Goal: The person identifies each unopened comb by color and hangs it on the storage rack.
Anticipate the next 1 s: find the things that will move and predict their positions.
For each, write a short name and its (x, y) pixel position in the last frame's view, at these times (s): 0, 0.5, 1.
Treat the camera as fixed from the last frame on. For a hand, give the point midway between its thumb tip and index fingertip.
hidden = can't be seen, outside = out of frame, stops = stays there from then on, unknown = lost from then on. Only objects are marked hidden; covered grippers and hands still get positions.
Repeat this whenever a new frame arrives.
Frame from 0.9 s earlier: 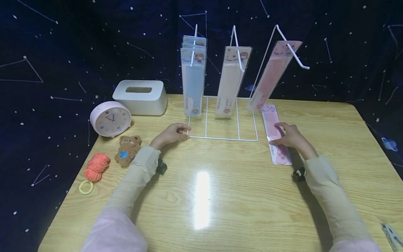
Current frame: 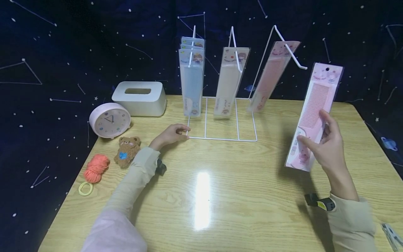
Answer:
pink packaged comb: (314, 118) (301, 118) hidden
right hand: (312, 124) (302, 131) unknown

